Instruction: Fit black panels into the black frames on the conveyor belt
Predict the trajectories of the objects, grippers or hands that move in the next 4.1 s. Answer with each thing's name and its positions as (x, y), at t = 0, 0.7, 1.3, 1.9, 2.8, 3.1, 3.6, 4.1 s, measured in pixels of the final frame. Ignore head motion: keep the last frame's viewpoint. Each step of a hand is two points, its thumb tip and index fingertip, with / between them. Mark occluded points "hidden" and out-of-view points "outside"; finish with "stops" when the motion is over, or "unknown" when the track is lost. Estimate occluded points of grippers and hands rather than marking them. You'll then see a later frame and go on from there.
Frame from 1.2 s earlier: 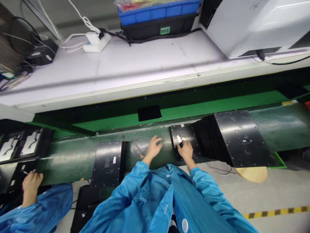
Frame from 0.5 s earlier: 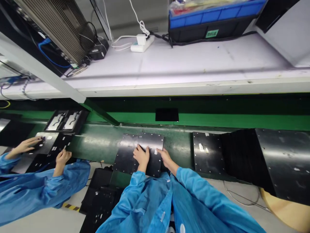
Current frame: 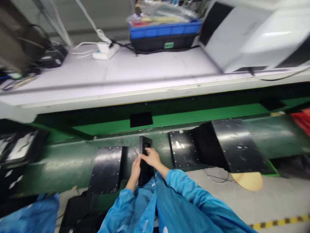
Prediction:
black cover plate with screw holes: (144, 160) (130, 158) (106, 160) (103, 161) stops
black slotted frame: (147, 160) (148, 158) (153, 150) (151, 147) (152, 150) (152, 149) (152, 151) (151, 152)
glossy black panel: (141, 120) (141, 120) (141, 120) (129, 114) (150, 149) stops
left hand: (140, 155)/(143, 155) (116, 160)/(119, 161) (94, 154)/(93, 154) (126, 123)/(123, 123) (144, 167)/(140, 165) (145, 164)/(141, 164) (144, 166)/(141, 167) (144, 168)/(141, 169)
right hand: (139, 156)/(143, 150) (147, 151)/(147, 147) (160, 143)/(160, 141) (155, 147)/(154, 146) (151, 147)/(154, 146) (152, 147)/(157, 144) (160, 163)/(164, 160) (160, 164)/(164, 164)

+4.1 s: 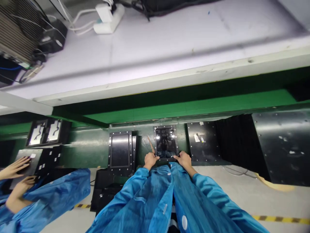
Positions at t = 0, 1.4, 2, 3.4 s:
black cover plate with screw holes: (120, 151) (123, 148) (143, 145) (197, 142)
left hand: (158, 159)/(156, 160) (142, 140)/(131, 135) (144, 152)/(141, 145) unknown
right hand: (175, 158)/(179, 158) (173, 131)/(176, 127) (157, 146)/(158, 146) (206, 143)/(206, 145)

